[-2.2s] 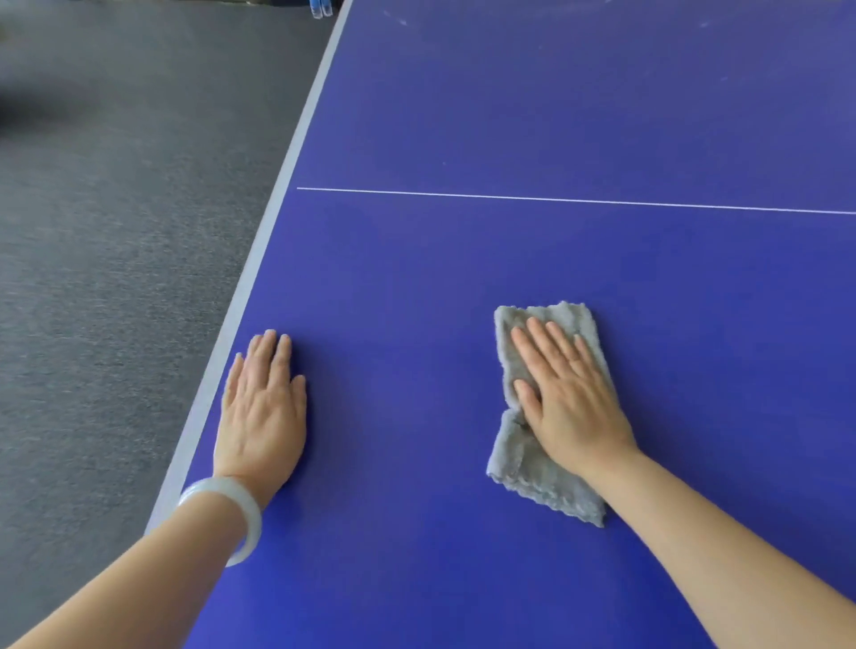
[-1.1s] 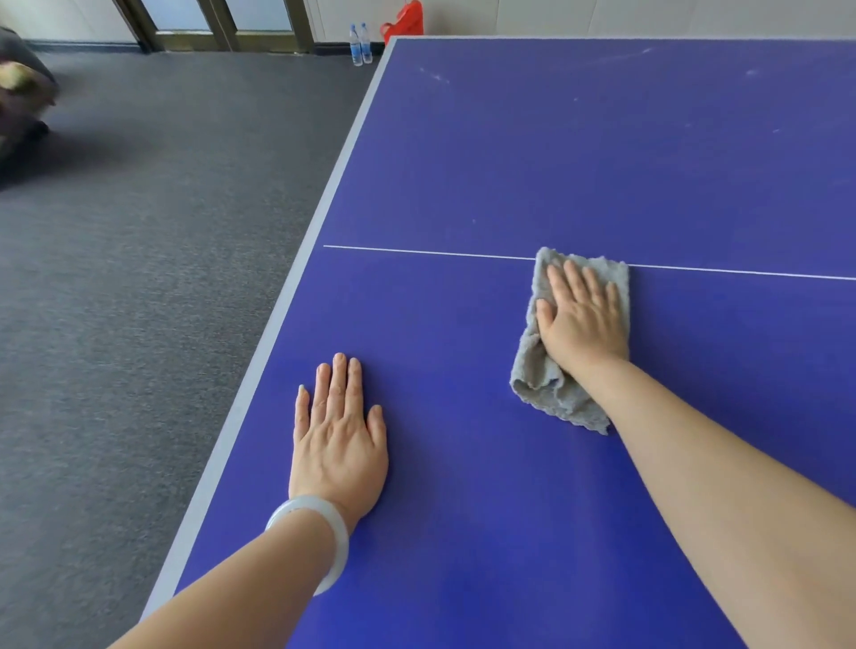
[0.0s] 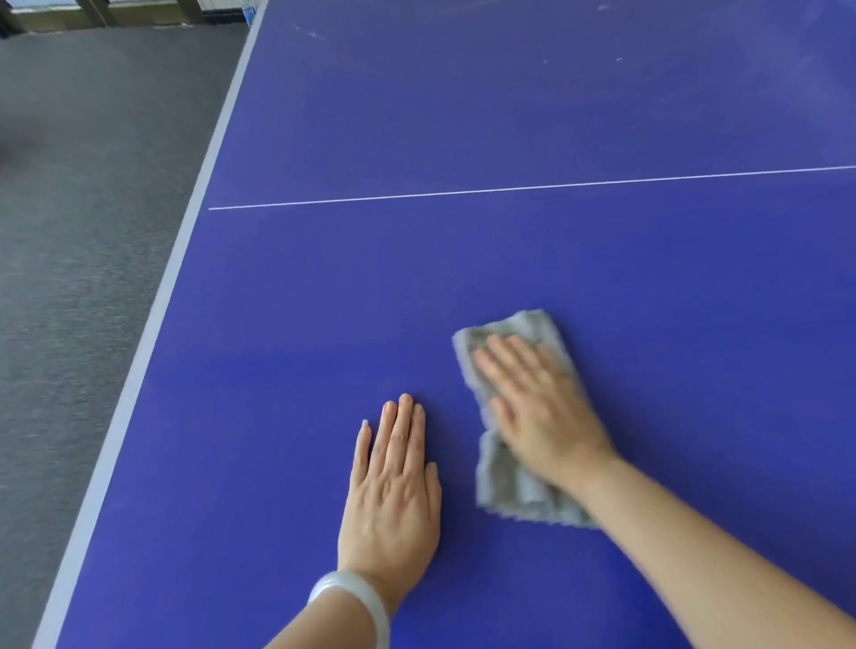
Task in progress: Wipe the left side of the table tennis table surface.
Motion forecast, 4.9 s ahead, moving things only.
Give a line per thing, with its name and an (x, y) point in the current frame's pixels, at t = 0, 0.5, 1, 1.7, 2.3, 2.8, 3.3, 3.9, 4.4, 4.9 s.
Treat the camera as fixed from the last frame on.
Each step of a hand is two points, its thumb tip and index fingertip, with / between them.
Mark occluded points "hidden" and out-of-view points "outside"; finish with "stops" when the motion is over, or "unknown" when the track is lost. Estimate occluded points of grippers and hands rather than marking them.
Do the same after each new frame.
grey cleaning cloth: (527, 419) (501, 513) (566, 560) outside (785, 630) (805, 609) (843, 455) (783, 390) (813, 377) outside
left hand: (422, 467)/(412, 416) (426, 464)/(409, 411) (433, 466)/(411, 408) (501, 611)/(476, 528) (490, 577)/(478, 519) (659, 519)/(618, 465) (716, 417)/(691, 361) (703, 391)/(671, 339) (709, 394)/(663, 341) (709, 392)/(660, 341)
right hand: (499, 395)/(488, 357) (470, 497)/(463, 436) (529, 535)/(541, 474) outside/(582, 645) (746, 622)/(703, 544) (761, 603)/(721, 529) (805, 423)/(802, 370) (746, 375)/(714, 326) (774, 352)/(769, 309) outside

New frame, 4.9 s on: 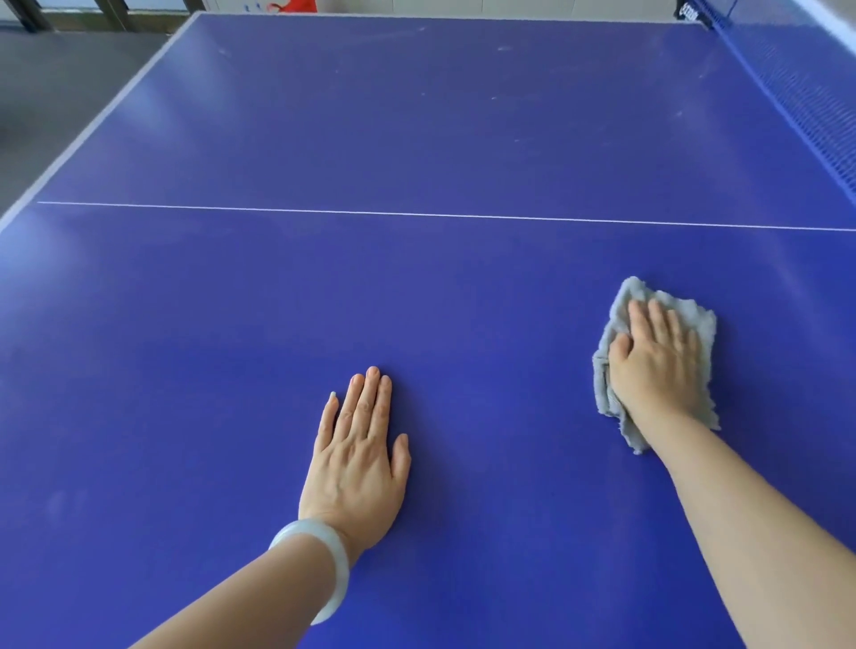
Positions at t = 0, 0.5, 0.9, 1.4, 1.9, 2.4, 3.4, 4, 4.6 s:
grey cleaning cloth: (657, 363) (630, 420) (585, 310) (676, 283) (633, 330) (675, 472) outside (820, 382) (815, 287)
left hand: (397, 433)/(378, 375) (516, 389)/(513, 339) (530, 374)/(516, 322) (525, 379)/(508, 335) (532, 373)/(518, 321) (518, 372)/(512, 325) (711, 371)/(681, 321) stops
right hand: (628, 335)/(643, 304) (600, 385)/(599, 342) (557, 283)/(547, 249) (650, 253)/(652, 230) (602, 306)/(594, 272) (636, 445)/(625, 397) (836, 363)/outside (785, 343)/(802, 310) (793, 261)/(791, 231)

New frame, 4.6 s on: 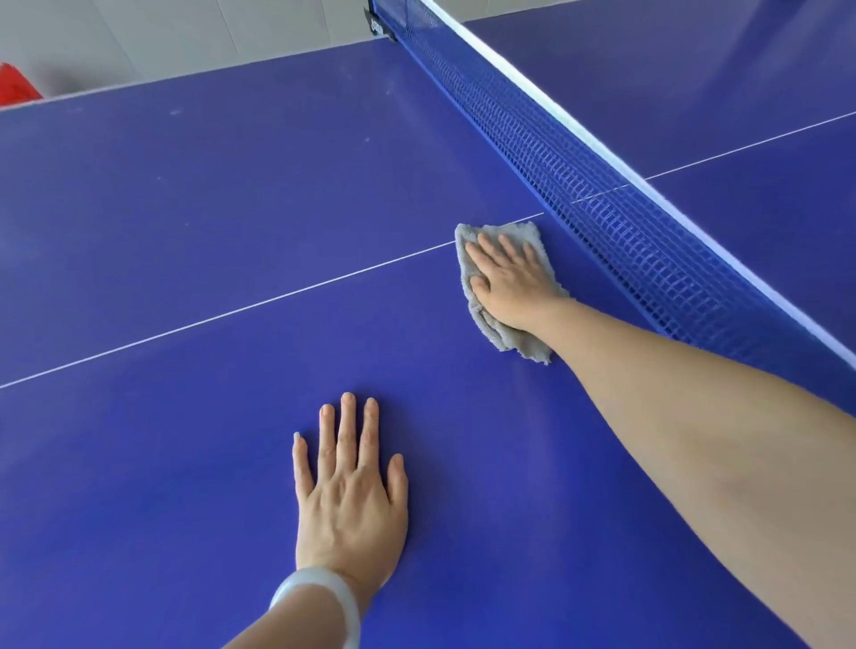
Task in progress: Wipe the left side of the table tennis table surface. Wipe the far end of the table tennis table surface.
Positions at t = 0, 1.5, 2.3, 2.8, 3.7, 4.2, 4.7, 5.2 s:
grey cleaning cloth: (510, 289) outside outside hidden hidden hidden hidden outside
left hand: (389, 460)/(361, 401) outside outside unknown
right hand: (478, 273)/(473, 240) outside outside unknown

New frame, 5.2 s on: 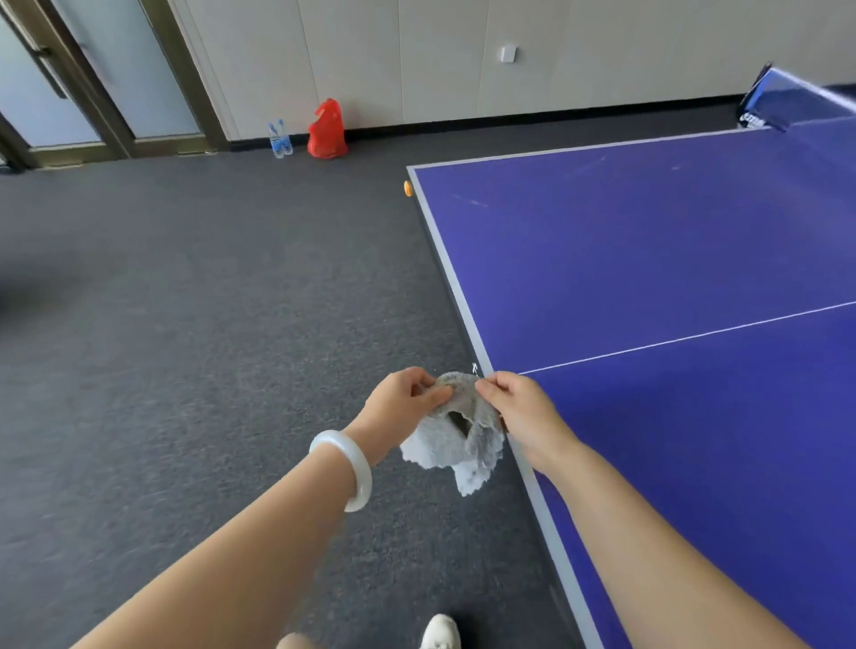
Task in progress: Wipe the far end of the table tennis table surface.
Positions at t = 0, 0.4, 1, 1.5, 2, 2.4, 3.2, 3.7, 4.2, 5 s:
grey cleaning cloth: (455, 431) (462, 322) (532, 228) (519, 291) (528, 305) (528, 308) (498, 312) (575, 261) (519, 301) (523, 302)
left hand: (448, 388)/(437, 398) (437, 295)/(450, 293) (507, 198)/(513, 203) (511, 249)/(520, 253) (514, 267)/(524, 254) (532, 264)/(536, 263) (495, 278)/(494, 269) (583, 214)/(588, 209) (500, 264)/(504, 258) (518, 267)/(545, 260)
right hand: (477, 381)/(474, 399) (476, 320)/(487, 313) (568, 259)/(555, 240) (561, 317)/(561, 319) (551, 345)/(565, 363) (573, 340)/(578, 342) (539, 349)/(538, 359) (627, 293)/(634, 299) (518, 346)/(540, 355) (541, 350)/(561, 348)

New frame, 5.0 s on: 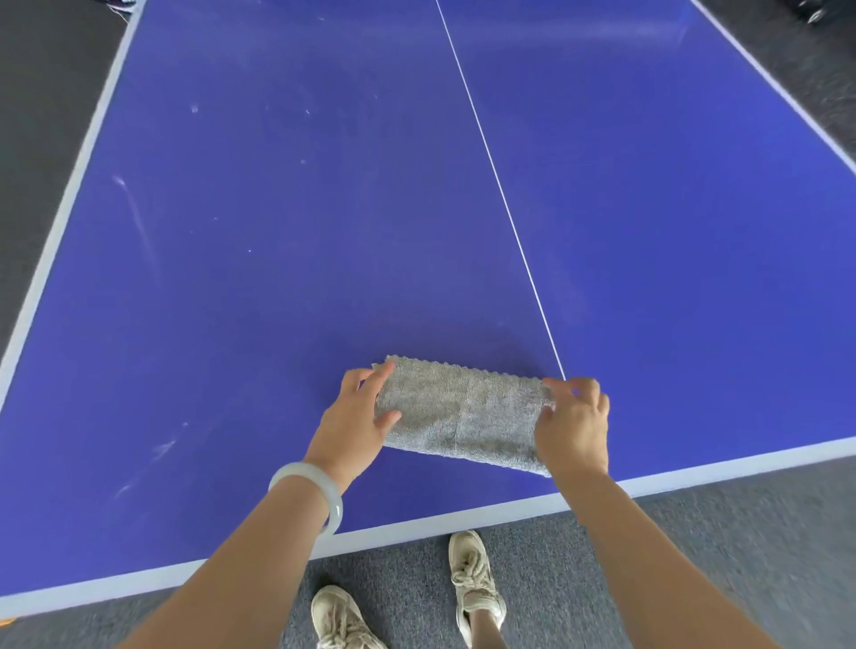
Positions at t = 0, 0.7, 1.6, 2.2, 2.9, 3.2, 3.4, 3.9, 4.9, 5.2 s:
grey cleaning cloth: (467, 415) (430, 469) (447, 413) (366, 469) (368, 473) (437, 441) (344, 460) (401, 430) (278, 462) (252, 480)
left hand: (393, 407)/(392, 359) (327, 421)/(304, 374) (323, 425)/(308, 377) (291, 425)/(294, 378) (269, 428)/(286, 370) (276, 424)/(281, 368) (273, 425)/(280, 369) (275, 424)/(282, 369) (262, 449)/(256, 393) (278, 440)/(256, 403)
right hand: (560, 412)/(547, 382) (388, 438)/(391, 391) (412, 381)/(419, 337) (326, 439)/(337, 391) (328, 456)/(329, 407) (411, 403)/(443, 369) (302, 425)/(315, 378) (383, 396)/(414, 362) (361, 366)/(372, 328) (337, 374)/(360, 332)

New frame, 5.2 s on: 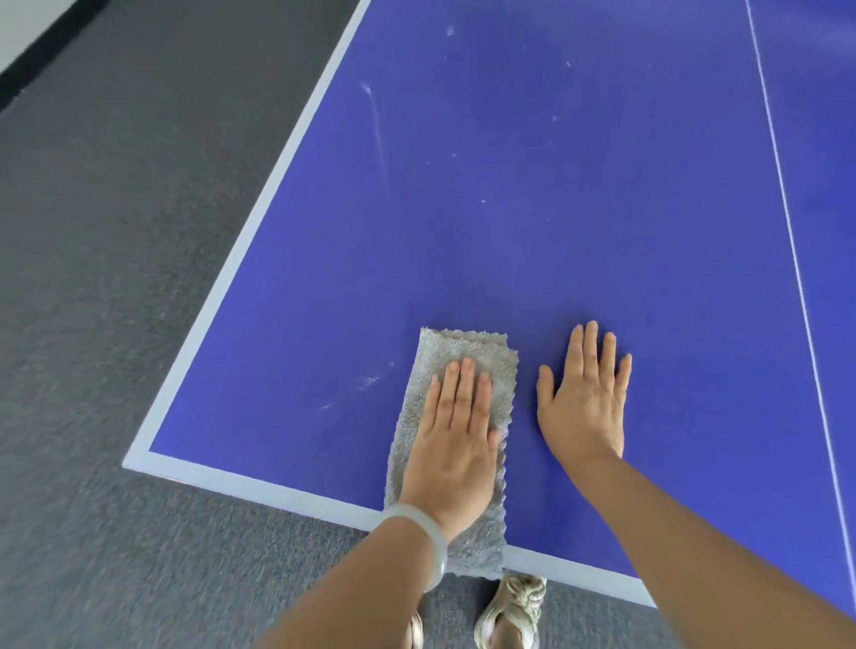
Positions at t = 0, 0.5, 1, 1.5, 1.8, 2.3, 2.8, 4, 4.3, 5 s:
grey cleaning cloth: (451, 451) (448, 442) (343, 436) (250, 420) (226, 359) (207, 414) (359, 459) (348, 423) (316, 385) (403, 281)
left hand: (489, 421)/(470, 370) (496, 419)/(488, 367) (382, 414)/(382, 364) (291, 404)/(293, 356) (249, 324)/(233, 287) (231, 373)/(212, 335) (409, 443)/(385, 389) (220, 344)/(185, 326) stops
right hand: (550, 368)/(587, 332) (548, 367)/(585, 331) (532, 377)/(563, 329) (469, 372)/(506, 337) (468, 373)/(504, 336) (463, 373)/(504, 336) (462, 372)/(503, 336) (392, 370)/(405, 328) (268, 360)/(257, 324) (373, 249)/(377, 216)

